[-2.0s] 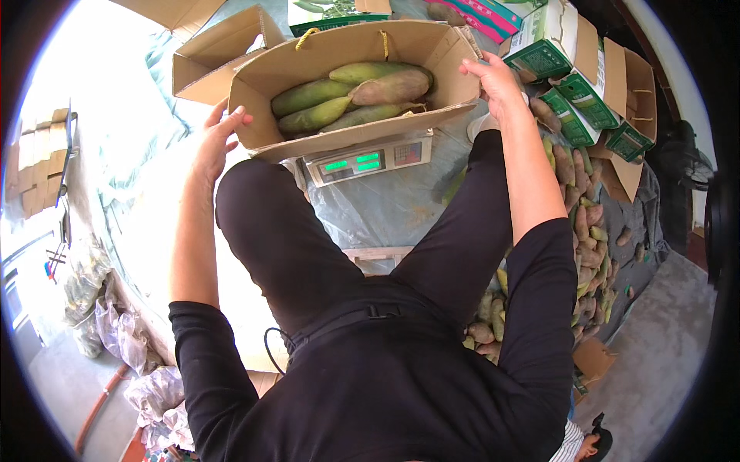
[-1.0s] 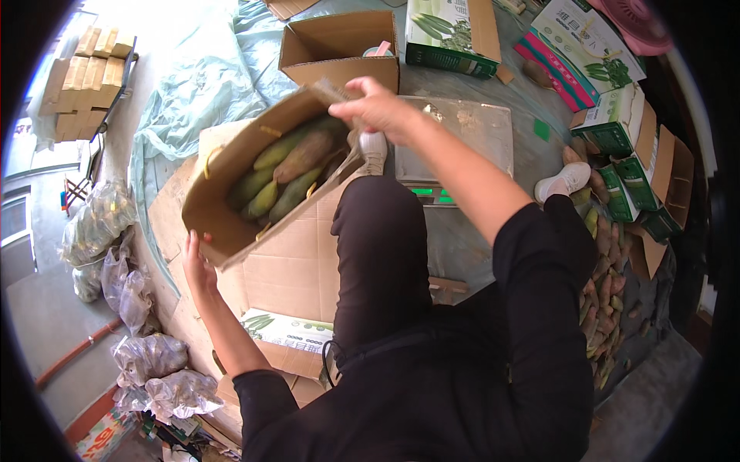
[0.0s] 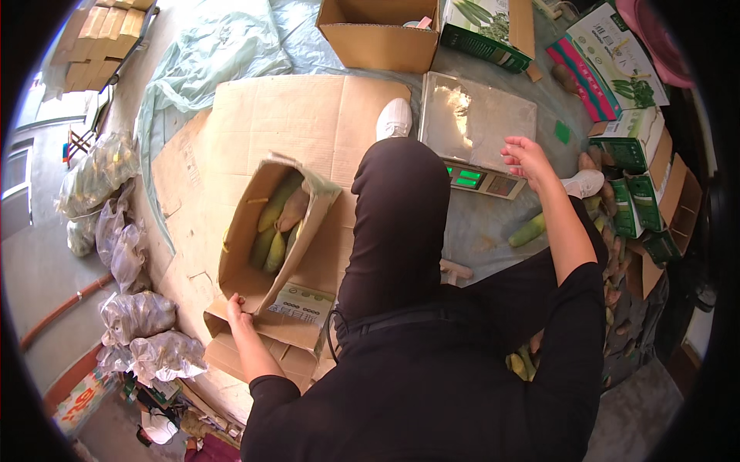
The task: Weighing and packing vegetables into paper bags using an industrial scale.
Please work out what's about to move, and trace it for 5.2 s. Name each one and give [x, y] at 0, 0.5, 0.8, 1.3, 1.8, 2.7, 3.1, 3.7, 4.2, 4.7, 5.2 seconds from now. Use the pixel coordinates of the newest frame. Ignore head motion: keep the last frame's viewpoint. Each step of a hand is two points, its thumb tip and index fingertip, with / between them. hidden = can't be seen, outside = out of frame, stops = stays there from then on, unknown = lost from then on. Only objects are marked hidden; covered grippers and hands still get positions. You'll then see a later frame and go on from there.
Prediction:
cardboard gift box with yellow rope handles: [676, 219] [676, 219] [676, 219] [676, 219] [676, 219] [676, 219] [676, 219] [680, 219] [645, 298] [608, 287] [613, 287]
left hand: [234, 291]/[237, 296] [201, 252]/[191, 254] [266, 154]/[257, 146] [308, 220]/[296, 209] [302, 266]/[299, 258] [483, 146]/[485, 136] [492, 137]/[494, 129] [500, 144]/[504, 134] [495, 140]/[499, 129] [468, 135]/[471, 122] [455, 143]/[456, 130]
right hand: [507, 145]/[504, 141] [515, 164]/[512, 160] [506, 182]/[506, 176] [481, 216]/[482, 210] [463, 201]/[464, 193] [633, 226]/[635, 225] [656, 247]/[657, 247] [661, 244]/[659, 246] [611, 322]/[610, 324] [575, 319]/[578, 327] [594, 309]/[596, 312]

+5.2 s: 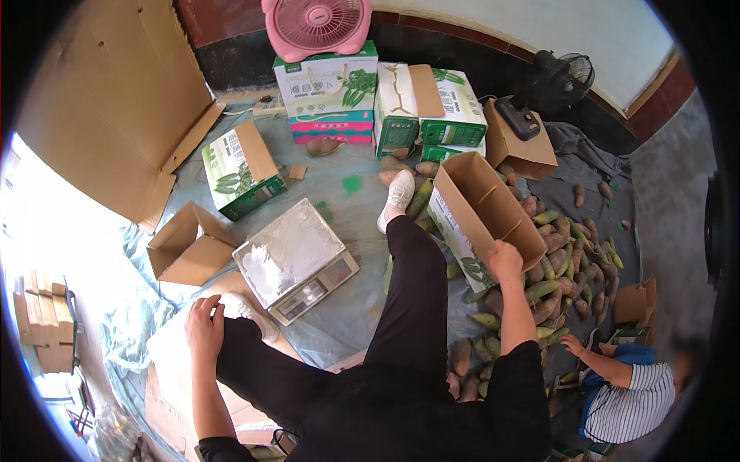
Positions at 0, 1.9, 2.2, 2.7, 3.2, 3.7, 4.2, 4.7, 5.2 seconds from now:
cardboard gift box with yellow rope handles: [486, 219] [287, 232] [283, 236] [283, 235] [285, 230] [280, 233] [281, 242] [276, 242] [285, 242]
green radish: [395, 267] [395, 267] [395, 267] [395, 267] [404, 261] [428, 280] [374, 189] [280, 240] [329, 222]
left hand: [220, 307]/[218, 299] [251, 278]/[249, 256] [258, 281]/[253, 274] [259, 281]/[253, 277] [264, 282]/[258, 276] [266, 282]/[261, 278] [268, 292]/[262, 287] [266, 290]/[259, 283] [266, 289]/[258, 281]
right hand: [491, 252]/[497, 250] [436, 289]/[436, 287] [413, 320]/[415, 318] [394, 286]/[406, 277] [396, 279]/[409, 271] [429, 289]/[431, 287] [394, 223]/[394, 188] [298, 233]/[290, 223] [356, 199]/[355, 185]

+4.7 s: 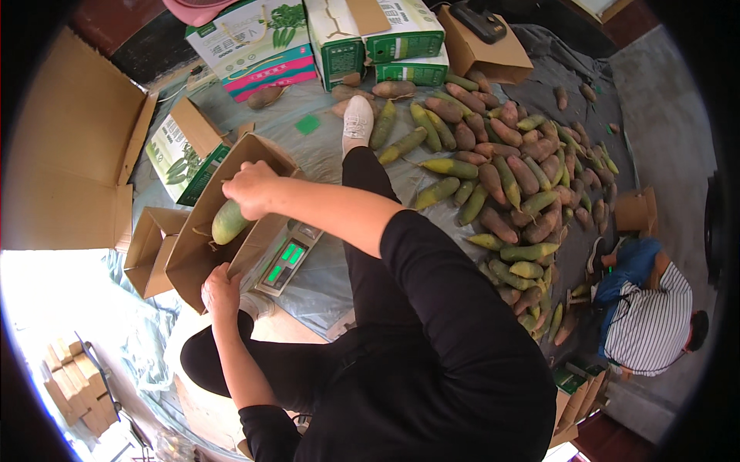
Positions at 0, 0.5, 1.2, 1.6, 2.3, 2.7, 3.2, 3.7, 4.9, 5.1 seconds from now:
green radish: [231, 219] [280, 182] stops
green radish: [436, 193] [436, 193] [436, 193] [436, 193] [449, 183] [411, 144] [205, 215] [246, 218] hidden hidden
right hand: [249, 205]/[238, 197] [299, 147]/[295, 132] [399, 226]/[403, 216] [387, 219]/[393, 213] [455, 184]/[456, 180] [428, 125]/[429, 118] [178, 184]/[175, 178] [238, 169]/[236, 164] [500, 237]/[515, 237] [493, 241]/[503, 241]

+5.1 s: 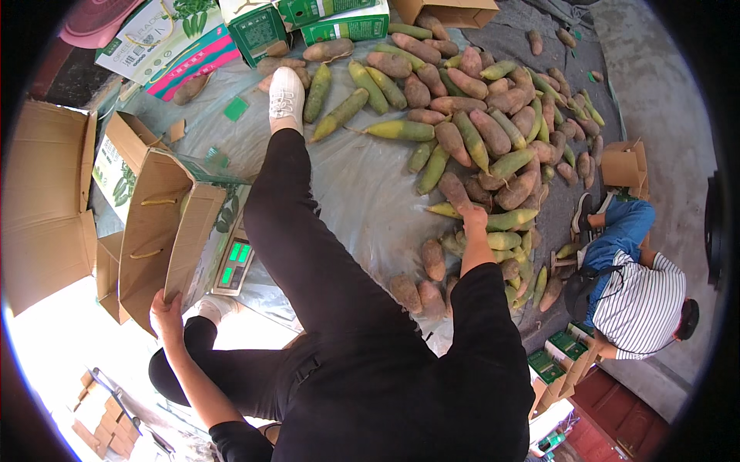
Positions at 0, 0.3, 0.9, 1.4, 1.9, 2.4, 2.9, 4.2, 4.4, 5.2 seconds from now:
long brown sweet potato: [456, 193] [456, 192] [418, 172] [185, 159] [166, 265] hidden hidden hidden hidden hidden
long green radish with yellow patch: hidden hidden hidden hidden hidden hidden hidden [407, 112] [262, 99] [173, 233]
left hand: [177, 296]/[171, 291] [178, 293]/[173, 290] [186, 294]/[180, 292] [185, 294]/[178, 290] [179, 293]/[173, 287] [180, 291]/[172, 280] [170, 309]/[162, 295] [171, 320]/[130, 294] [174, 320]/[132, 296] [163, 318]/[129, 293]
right hand: [462, 208]/[474, 206] [459, 203]/[467, 208] [433, 187]/[435, 190] [194, 180]/[200, 158] [281, 161]/[281, 149] [471, 230]/[473, 219] [488, 247]/[487, 232] [425, 137]/[432, 107] [224, 151]/[222, 110] [396, 178]/[397, 166]

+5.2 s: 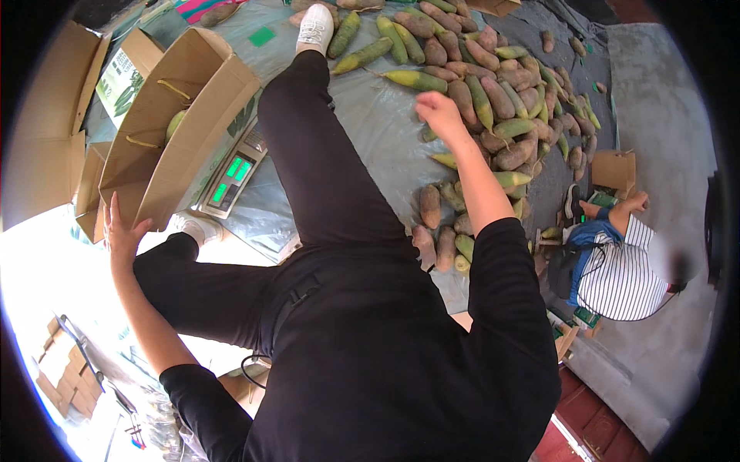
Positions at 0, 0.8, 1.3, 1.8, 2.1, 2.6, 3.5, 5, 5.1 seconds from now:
reddish-brown sweet potato: [430, 206] [430, 205] [415, 210] [408, 211] [406, 198] [348, 62] hidden hidden hidden
left hand: [144, 224]/[114, 189] [143, 223]/[116, 191] [139, 226]/[114, 193] [147, 231]/[118, 196] [139, 213]/[119, 199] [139, 213]/[116, 196] [132, 209]/[110, 197] [125, 216]/[108, 201] [132, 204]/[114, 189]
right hand: [416, 108]/[417, 101] [433, 212]/[443, 206] [420, 220]/[434, 210] [417, 226]/[428, 204] [409, 210]/[416, 209] [365, 84]/[369, 60] [372, 104]/[374, 91] [395, 223]/[398, 217] [399, 227]/[403, 218]

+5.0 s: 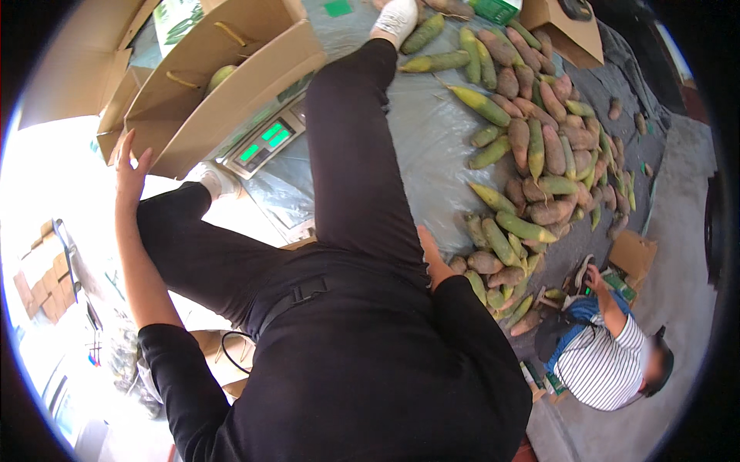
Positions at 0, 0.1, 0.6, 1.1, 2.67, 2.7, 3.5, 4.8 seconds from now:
cardboard gift box with yellow rope handles: [222, 87] [234, 76] [228, 78] [224, 82] [215, 83] [219, 82] [212, 80] [209, 80]
plump brown sweet potato: hidden hidden [456, 156] [236, 0] hidden hidden hidden hidden
left hand: [146, 150]/[132, 130] [157, 141]/[142, 119] [154, 147]/[136, 125] [162, 152]/[140, 126] [147, 153]/[132, 131] [142, 156]/[129, 134] [137, 148]/[125, 129] [138, 148]/[126, 129]
right hand: [413, 236]/[417, 231] [415, 241]/[421, 233] [459, 162]/[488, 147] outside [439, 173]/[442, 167] [441, 178]/[443, 173] [440, 253]/[444, 249] [479, 233]/[483, 225]

